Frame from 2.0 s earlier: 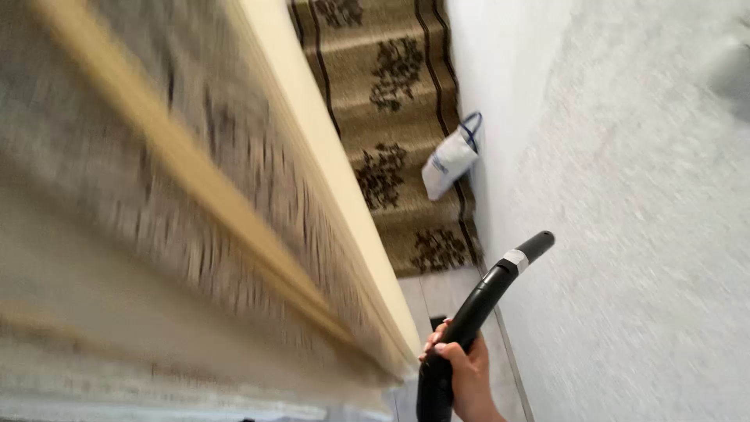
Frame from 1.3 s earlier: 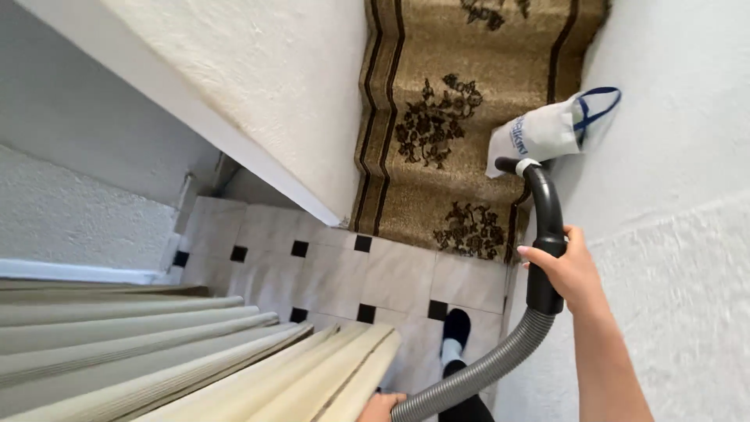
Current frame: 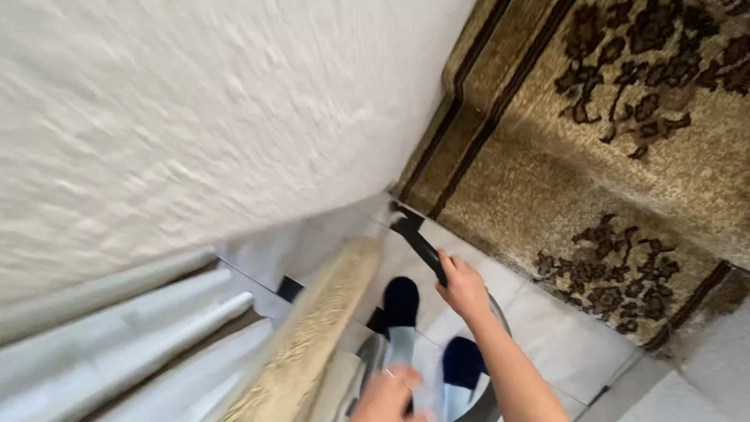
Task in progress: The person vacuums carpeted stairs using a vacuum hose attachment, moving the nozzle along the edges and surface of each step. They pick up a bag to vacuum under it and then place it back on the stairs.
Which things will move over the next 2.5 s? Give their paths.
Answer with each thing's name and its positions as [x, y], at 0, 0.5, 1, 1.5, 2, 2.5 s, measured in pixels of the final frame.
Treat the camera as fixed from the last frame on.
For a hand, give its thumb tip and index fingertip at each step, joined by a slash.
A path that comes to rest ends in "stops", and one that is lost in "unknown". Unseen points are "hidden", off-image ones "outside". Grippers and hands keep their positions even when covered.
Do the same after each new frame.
vacuum hose with black handle nozzle: [431, 258] [417, 225] [409, 249] [448, 341] [445, 298] [398, 242]
cream and brown striped curtain: [187, 352] [122, 301] [112, 331] [103, 354] [86, 364] [62, 374]
left hand: [431, 413]/[420, 379] outside/[264, 391] [288, 348]/[286, 321] [292, 344]/[284, 342] [286, 373]/[279, 340] [329, 384]/[325, 359]
right hand: [438, 285]/[440, 250] [421, 250]/[425, 213] [407, 273]/[415, 238] [454, 370]/[456, 333] [441, 326]/[456, 295] [380, 254]/[408, 233]

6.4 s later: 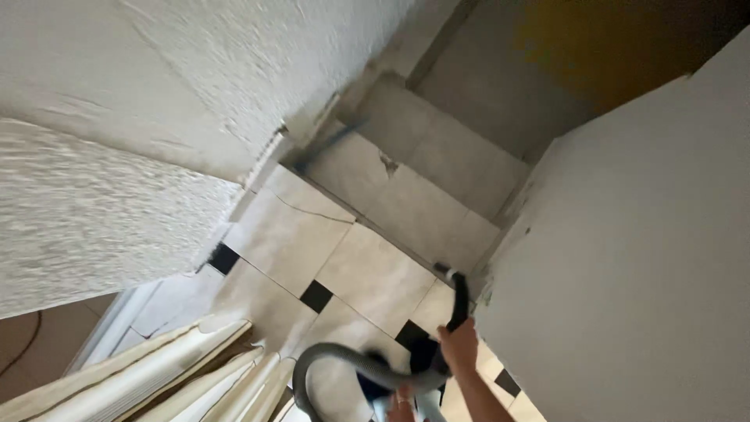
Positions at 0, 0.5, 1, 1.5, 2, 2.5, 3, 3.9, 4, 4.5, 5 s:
vacuum hose with black handle nozzle: [457, 319] [420, 324] [469, 266] [566, 152] [627, 22] [588, 25] [657, 148] [549, 101] [513, 81] [601, 148] [607, 143]
right hand: [439, 327]/[468, 318] [404, 339]/[428, 327] [460, 259]/[471, 268] [547, 146]/[563, 155] [607, 19]/[611, 29] [575, 26]/[587, 34] [639, 145]/[640, 150] [535, 98]/[543, 104] [504, 80]/[515, 86] [587, 147]/[592, 153] [586, 144]/[591, 152]

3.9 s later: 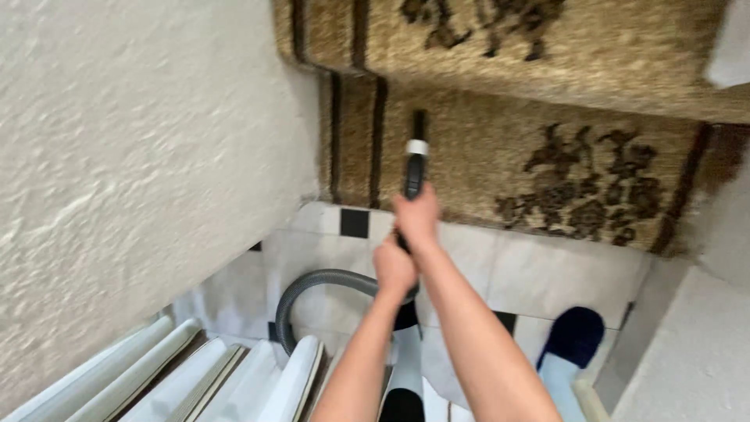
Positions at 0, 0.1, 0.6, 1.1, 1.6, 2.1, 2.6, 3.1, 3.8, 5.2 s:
vacuum hose with black handle nozzle: [412, 193] [364, 195] [499, 202] [501, 201] [369, 223] [564, 233] [373, 248] [434, 284] [537, 298] [478, 208]
left hand: [410, 246]/[409, 238] [376, 244]/[374, 241] [498, 259]/[491, 259] [488, 261]/[485, 249] [405, 265]/[406, 260] [564, 296]/[544, 273] [375, 294]/[377, 287] [449, 336]/[444, 325] [523, 356]/[510, 325] [479, 264]/[471, 267]
right hand: [398, 198]/[411, 190] [356, 200]/[371, 188] [486, 206]/[495, 201] [482, 203]/[494, 202] [359, 237]/[378, 213] [545, 238]/[552, 238] [363, 255]/[376, 244] [420, 293]/[432, 284] [517, 297]/[522, 296] [467, 217]/[477, 207]

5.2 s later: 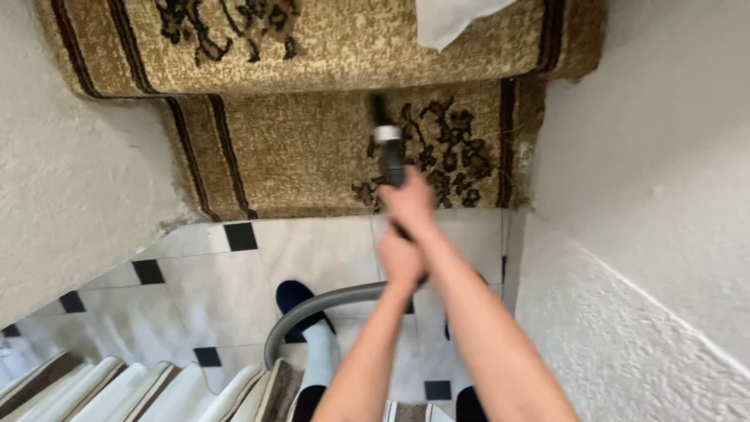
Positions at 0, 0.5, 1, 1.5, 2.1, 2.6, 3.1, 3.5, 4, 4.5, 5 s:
vacuum hose with black handle nozzle: [394, 178] [541, 182] [532, 139] [529, 134] [555, 167] [387, 69] [192, 96] [57, 156] [65, 56] outside outside
left hand: [413, 230]/[410, 235] [527, 238]/[512, 214] [543, 208]/[535, 204] [564, 207]/[559, 203] [569, 259]/[570, 255] [424, 201]/[403, 192] [212, 191]/[217, 186] [137, 199]/[150, 191] [147, 157]/[156, 140] [166, 42]/[185, 25] [97, 67]/[111, 83]
right hand: [384, 191]/[395, 177] [515, 186]/[521, 184] [517, 151]/[554, 134] [518, 151]/[555, 126] [533, 193]/[561, 167] [334, 67]/outside [179, 110]/[212, 40] [31, 169]/[29, 105] [33, 79]/outside outside outside

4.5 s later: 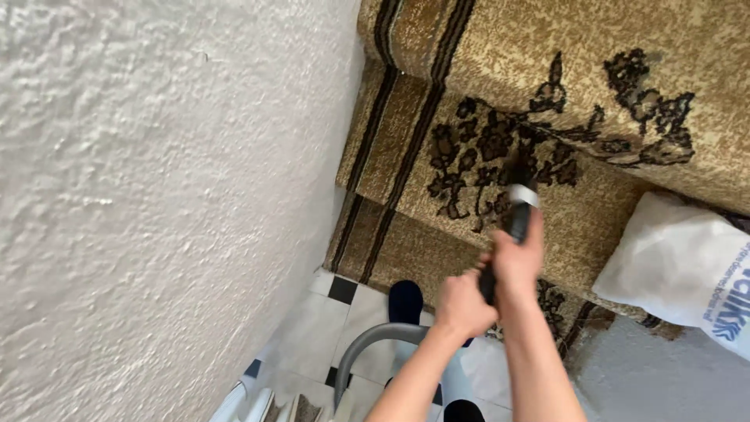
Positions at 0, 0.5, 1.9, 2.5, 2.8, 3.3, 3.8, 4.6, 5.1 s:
vacuum hose with black handle nozzle: [512, 237] [393, 181] [414, 341] [465, 377] [542, 420] [494, 398] outside [401, 388] [507, 278]
white tote bag with blue handles: [682, 264] [682, 264] [682, 264] [682, 264] [682, 264] [672, 290] [496, 280] [403, 405] [403, 405]
left hand: [484, 304]/[484, 290] [407, 245]/[393, 243] [408, 398]/[404, 385] outside outside outside outside outside [513, 341]/[498, 331]
right hand: [497, 233]/[533, 208] [378, 186]/[403, 146] [403, 343]/[445, 312] [457, 382]/[483, 344] [553, 399]/[581, 397] [747, 359]/[749, 373] [569, 310]/[562, 305] [407, 280]/[451, 231] [490, 284]/[497, 281]

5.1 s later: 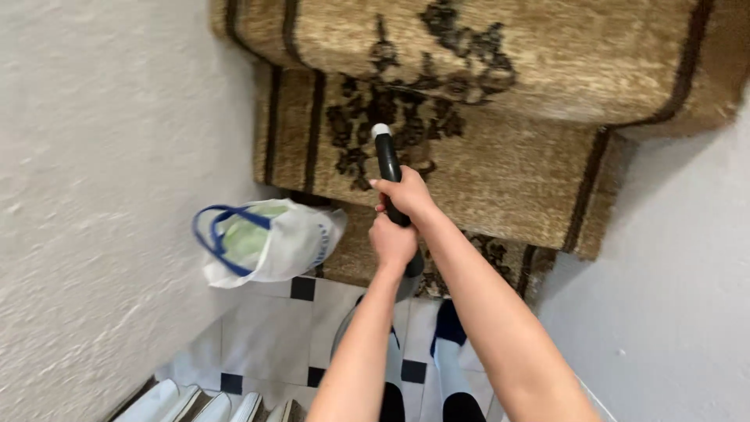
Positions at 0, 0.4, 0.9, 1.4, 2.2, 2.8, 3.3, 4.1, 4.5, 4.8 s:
vacuum hose with black handle nozzle: [390, 176] [568, 236] [421, 235] [569, 295] [495, 307] [396, 299] [550, 342] [506, 293] [568, 292] [586, 227]
left hand: [412, 225]/[405, 224] [571, 284]/[556, 283] [429, 289]/[422, 281] [571, 350]/[549, 339] [504, 362]/[491, 354] [408, 355]/[402, 347] [545, 397]/[537, 395] [514, 346]/[503, 339] [563, 338]/[544, 324] [579, 278]/[556, 260]
right hand: [374, 184]/[385, 181] [543, 236]/[545, 237] [407, 243]/[413, 241] [546, 294]/[547, 293] [477, 313]/[490, 305] [385, 308]/[395, 302] [529, 346]/[530, 347] [492, 298]/[494, 293] [547, 292]/[544, 297] [563, 232]/[557, 236]

